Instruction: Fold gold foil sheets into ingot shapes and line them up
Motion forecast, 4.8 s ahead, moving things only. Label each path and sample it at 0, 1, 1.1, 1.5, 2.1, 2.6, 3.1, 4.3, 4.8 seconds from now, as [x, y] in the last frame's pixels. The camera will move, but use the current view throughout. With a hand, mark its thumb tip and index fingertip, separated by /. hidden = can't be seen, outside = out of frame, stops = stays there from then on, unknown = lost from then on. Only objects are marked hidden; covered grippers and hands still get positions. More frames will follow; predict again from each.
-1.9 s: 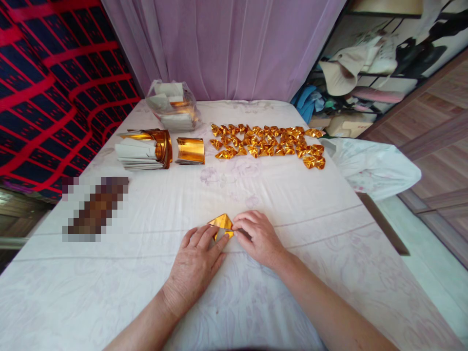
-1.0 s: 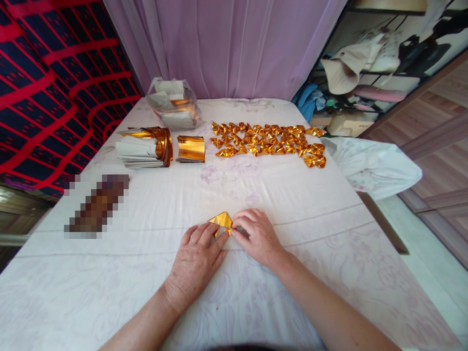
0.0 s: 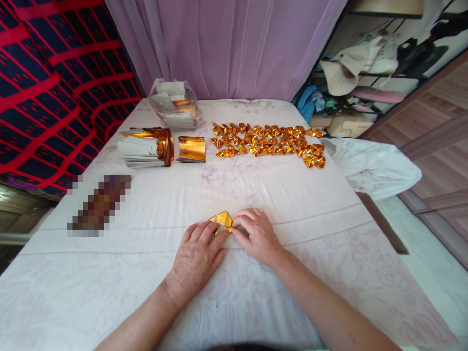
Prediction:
left hand: [222, 247]/[229, 231] [222, 247]/[228, 230] [221, 246]/[227, 231] [220, 247]/[226, 235] [218, 248]/[223, 240] [218, 247]/[223, 240] [216, 245]/[223, 239] [215, 230]/[217, 225] [215, 228]/[218, 225]

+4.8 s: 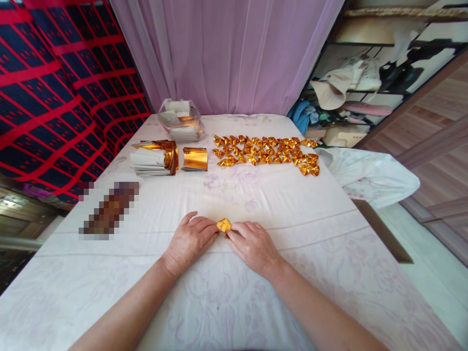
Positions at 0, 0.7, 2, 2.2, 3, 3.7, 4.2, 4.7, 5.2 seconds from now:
gold foil ingot: [224, 225] [225, 226] [225, 226] [224, 225] [223, 224] [227, 227] [227, 226] [224, 224] [224, 199]
left hand: [216, 232]/[219, 231] [217, 229]/[217, 229] [216, 226]/[219, 226] [214, 226]/[219, 225] [213, 224]/[221, 219] [219, 226]/[221, 220] [217, 229]/[222, 222] [219, 227]/[221, 223] [214, 200]/[215, 199]
right hand: [229, 237]/[226, 236] [234, 229]/[234, 234] [228, 228]/[232, 227] [235, 227]/[232, 227] [235, 228]/[227, 222] [239, 241]/[231, 226] [242, 241]/[236, 231] [234, 227]/[231, 227] [234, 198]/[232, 208]

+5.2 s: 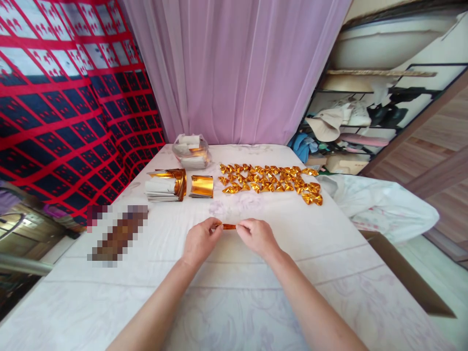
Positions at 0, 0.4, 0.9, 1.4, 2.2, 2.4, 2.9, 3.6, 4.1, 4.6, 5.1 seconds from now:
gold foil ingot: [229, 226] [228, 214] [228, 217] [228, 218] [230, 218] [229, 218] [228, 218] [229, 217] [227, 219] [228, 219] [259, 200]
left hand: [219, 228]/[221, 226] [219, 214]/[220, 217] [219, 216]/[219, 221] [218, 218]/[219, 222] [221, 220]/[222, 223] [222, 220]/[221, 225] [221, 220]/[221, 225] [220, 218]/[220, 224] [218, 218]/[219, 223] [220, 217]/[220, 222] [217, 212]/[217, 223]
right hand: [239, 226]/[237, 236] [237, 214]/[232, 219] [238, 216]/[234, 220] [238, 216]/[234, 222] [239, 214]/[235, 222] [238, 215]/[235, 223] [236, 216]/[234, 224] [237, 216]/[234, 223] [236, 218]/[236, 227] [237, 218]/[240, 229] [269, 205]/[268, 213]

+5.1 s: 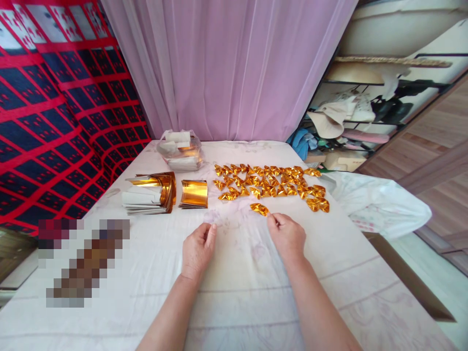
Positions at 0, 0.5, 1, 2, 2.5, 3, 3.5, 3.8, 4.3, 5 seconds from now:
gold foil ingot: [260, 209] [303, 202] [242, 225] [231, 235] [232, 234] [232, 233] [282, 202] [300, 202] [306, 203] [306, 204]
left hand: [213, 227]/[213, 238] [212, 229]/[213, 235] [220, 231]/[216, 218] [222, 235]/[225, 238] [224, 236]/[226, 238] [222, 234]/[224, 236] [220, 229]/[220, 235] [220, 229]/[220, 235] [220, 230]/[220, 235] [212, 224]/[213, 233]
right hand: [271, 215]/[270, 223] [310, 210]/[309, 214] [257, 229]/[259, 241] [239, 236]/[240, 246] [240, 235]/[240, 245] [243, 235]/[249, 248] [294, 209]/[291, 214] [306, 209]/[305, 213] [309, 210]/[306, 214] [296, 209]/[296, 217]

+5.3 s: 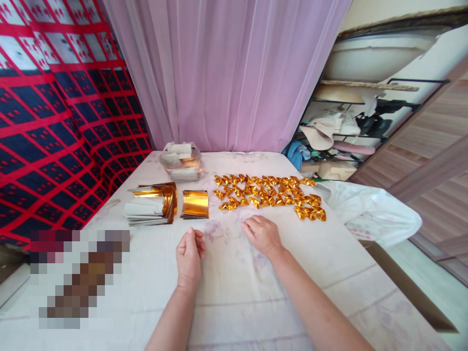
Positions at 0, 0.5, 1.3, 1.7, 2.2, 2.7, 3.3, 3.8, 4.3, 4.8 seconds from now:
gold foil sheet with white back: [195, 203] [195, 203] [225, 216] [242, 244] [236, 233] [228, 238] [231, 276] [231, 270] stops
left hand: [192, 228]/[202, 237] [186, 227]/[199, 236] [189, 228]/[200, 232] [199, 228]/[205, 228] [223, 242]/[221, 227] [220, 242]/[215, 226] [221, 291]/[217, 300] [219, 272]/[222, 271] [219, 264]/[220, 251] [219, 266]/[222, 256]
right hand: [245, 222]/[244, 226] [208, 218]/[205, 220] [243, 220]/[240, 222] [257, 230]/[257, 238] [254, 224]/[252, 228] [251, 251]/[237, 239] [246, 296]/[235, 292] [243, 266]/[242, 270] [242, 259]/[237, 246] [241, 258]/[239, 254]

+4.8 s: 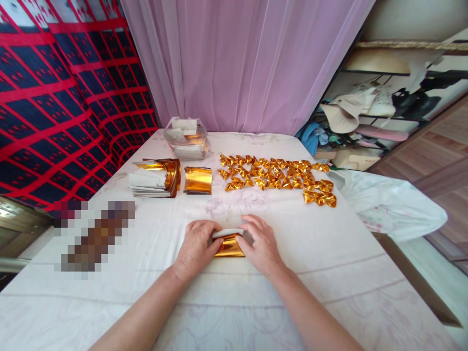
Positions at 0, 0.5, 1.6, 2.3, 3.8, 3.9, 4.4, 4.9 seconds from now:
right hand: [240, 235]/[239, 231] [241, 233]/[237, 237] [245, 233]/[241, 237] [247, 233]/[244, 238] [246, 234]/[243, 238] [246, 234]/[242, 240] stops

